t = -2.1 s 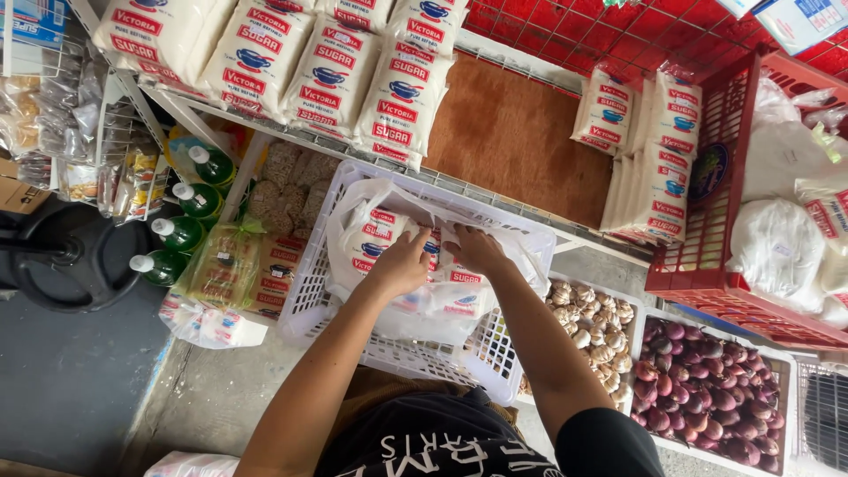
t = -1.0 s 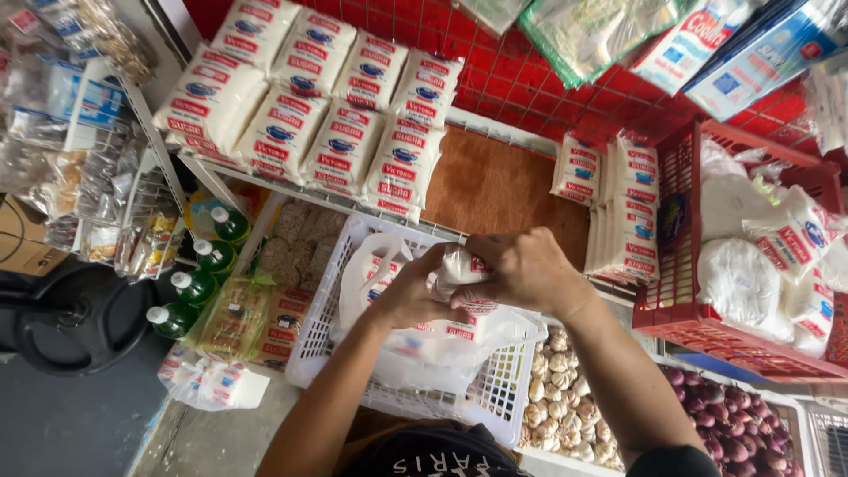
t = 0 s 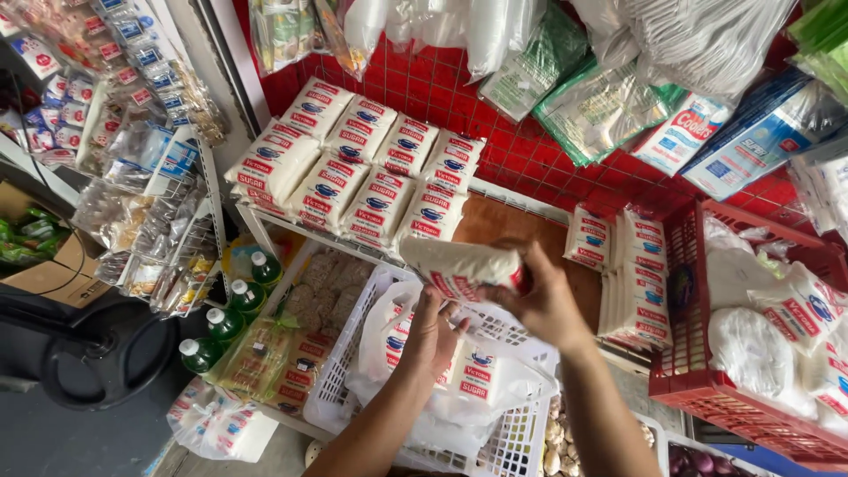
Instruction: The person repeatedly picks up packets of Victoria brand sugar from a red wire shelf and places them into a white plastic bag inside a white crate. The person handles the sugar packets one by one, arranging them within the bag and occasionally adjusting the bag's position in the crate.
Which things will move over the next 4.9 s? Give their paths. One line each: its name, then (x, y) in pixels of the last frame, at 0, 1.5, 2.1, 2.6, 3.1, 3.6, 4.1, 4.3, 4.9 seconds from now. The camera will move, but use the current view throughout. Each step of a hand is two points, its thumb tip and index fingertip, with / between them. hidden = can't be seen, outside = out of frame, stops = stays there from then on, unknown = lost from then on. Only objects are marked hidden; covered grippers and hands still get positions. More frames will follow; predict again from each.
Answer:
Victoria sugar packet: (461, 269) (469, 271) (459, 278) (444, 298) (442, 276) (458, 290) (438, 292) (453, 275) (419, 303)
left hand: (428, 295)/(443, 278) (437, 243)/(424, 239) (426, 242)/(421, 243) (418, 242)/(413, 267) (441, 271)/(429, 247) (465, 308)/(463, 267) (463, 238)/(422, 253) (463, 292)/(425, 253) (448, 309)/(416, 281)
right hand: (483, 282)/(503, 238) (524, 237)/(518, 240) (514, 240)/(499, 244) (486, 298)/(473, 282) (471, 293)/(476, 278) (491, 309)/(461, 275) (468, 280)/(458, 264) (479, 278)/(465, 264) (472, 266)/(448, 262)

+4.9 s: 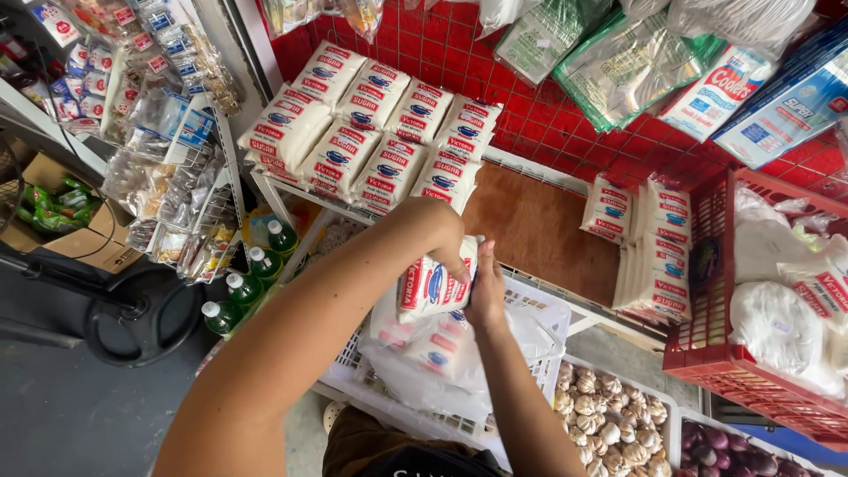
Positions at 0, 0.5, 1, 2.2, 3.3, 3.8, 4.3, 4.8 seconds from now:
Victoria sugar packet: (437, 281) (444, 311) (446, 303) (380, 253) (442, 112) (432, 117) (423, 108) (422, 108)
left hand: (466, 288)/(434, 259) (471, 255)/(456, 279) (421, 283)/(450, 283) (368, 227)/(365, 220) (373, 145)/(366, 110) stops
right hand: (494, 245)/(468, 240) (471, 235)/(458, 241) (489, 226)/(474, 231) (397, 224)/(394, 231) (458, 89)/(458, 104) (438, 102)/(456, 107) (398, 91)/(420, 65) (398, 87)/(421, 64)

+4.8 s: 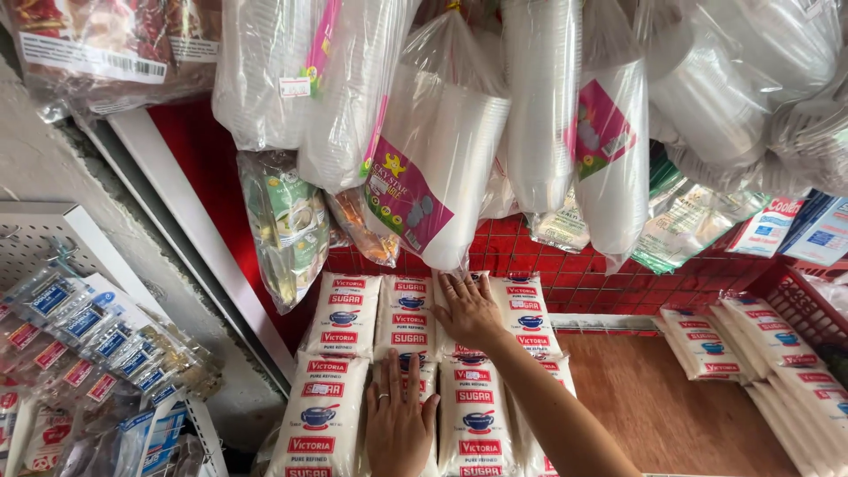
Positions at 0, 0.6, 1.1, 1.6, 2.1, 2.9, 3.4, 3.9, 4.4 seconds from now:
left hand: (437, 394)/(412, 350) (456, 414)/(445, 375) outside outside outside outside outside outside outside
right hand: (432, 306)/(443, 270) (469, 454)/(468, 406) outside outside outside outside outside outside outside

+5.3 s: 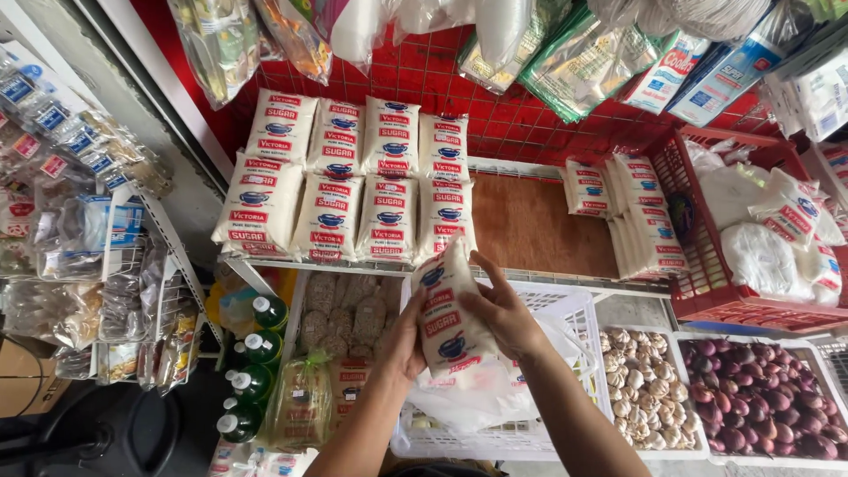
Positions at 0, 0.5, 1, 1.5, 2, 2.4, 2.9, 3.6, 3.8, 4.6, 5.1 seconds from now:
Victoria sugar packet: (448, 313) (487, 330) (478, 334) (480, 369) (521, 307) (503, 197) (442, 139) (436, 141) (434, 146) (437, 146) (451, 150)
left hand: (421, 289)/(449, 291) (499, 322)/(474, 279) (479, 340)/(476, 328) (488, 373)/(481, 362) (469, 299)/(453, 282) (423, 220)/(404, 194) (409, 216)/(389, 189) stops
right hand: (467, 293)/(474, 253) (529, 307)/(500, 279) (496, 291)/(481, 296) (490, 349)/(479, 349) (538, 293)/(520, 298) (516, 180)/(502, 184) (447, 120)/(446, 124) (431, 121)/(440, 124) (427, 127)/(443, 123) (424, 120)/(429, 95) (462, 129)/(467, 107)

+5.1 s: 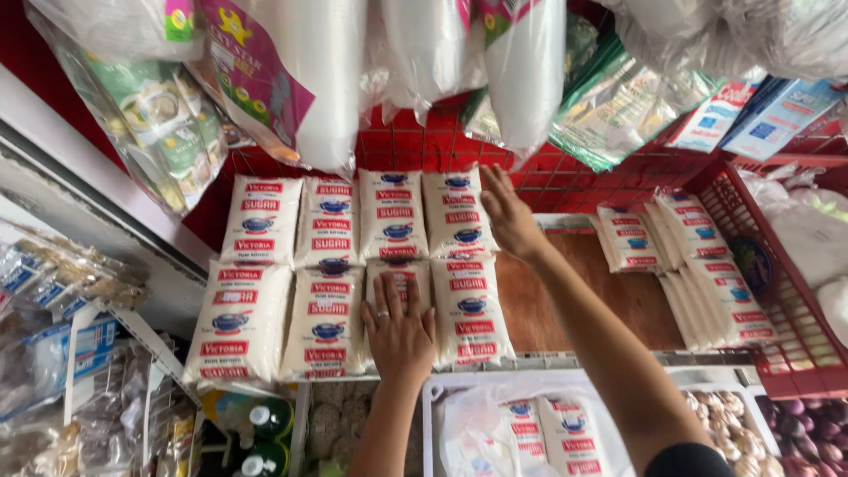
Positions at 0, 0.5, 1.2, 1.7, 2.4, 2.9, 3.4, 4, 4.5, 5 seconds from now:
Victoria sugar packet: (525, 435) (525, 435) (533, 446) (538, 454) (530, 465) (554, 465) (591, 453) outside (569, 471) outside
white plastic bag: (530, 435) (530, 435) (557, 455) (535, 445) (541, 459) outside stops
left hand: (432, 309)/(410, 276) (499, 349)/(491, 311) (524, 458)/(512, 441) outside (497, 463)/(485, 436) (478, 408)/(478, 394) (447, 473)/(518, 403) outside/(605, 459) (495, 400)/(510, 386) (529, 455)/(522, 429)
right hand: (482, 195)/(484, 167) (627, 381)/(604, 369) (541, 454)/(536, 442) (487, 409)/(497, 405) (477, 432)/(480, 417) (545, 453)/(556, 421) (677, 409)/(656, 395) (645, 469)/(623, 416) (638, 417)/(614, 415) (625, 411)/(610, 421)

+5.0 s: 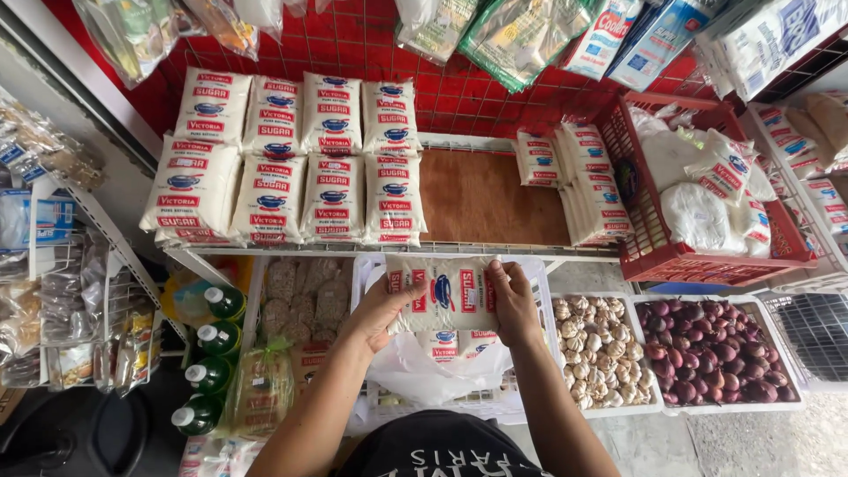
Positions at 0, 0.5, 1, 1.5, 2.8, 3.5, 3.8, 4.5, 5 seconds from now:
Victoria sugar packet: (444, 293) (438, 275) (465, 259) (468, 276) (466, 255) (439, 251) (451, 261) (397, 271) (327, 291)
left hand: (423, 283)/(424, 277) (437, 293)/(433, 250) (449, 264)/(427, 209) (472, 276)/(443, 229) (444, 273)/(436, 249) (445, 276)/(433, 235) (462, 277)/(455, 235) (388, 252)/(381, 240) (306, 266)/(308, 261)
right hand: (497, 263)/(488, 273) (454, 321)/(463, 256) (474, 289)/(472, 251) (494, 273)/(488, 248) (538, 247)/(503, 228) (472, 278)/(485, 238) (454, 292)/(457, 243) (413, 270)/(410, 255) (343, 268)/(343, 268)

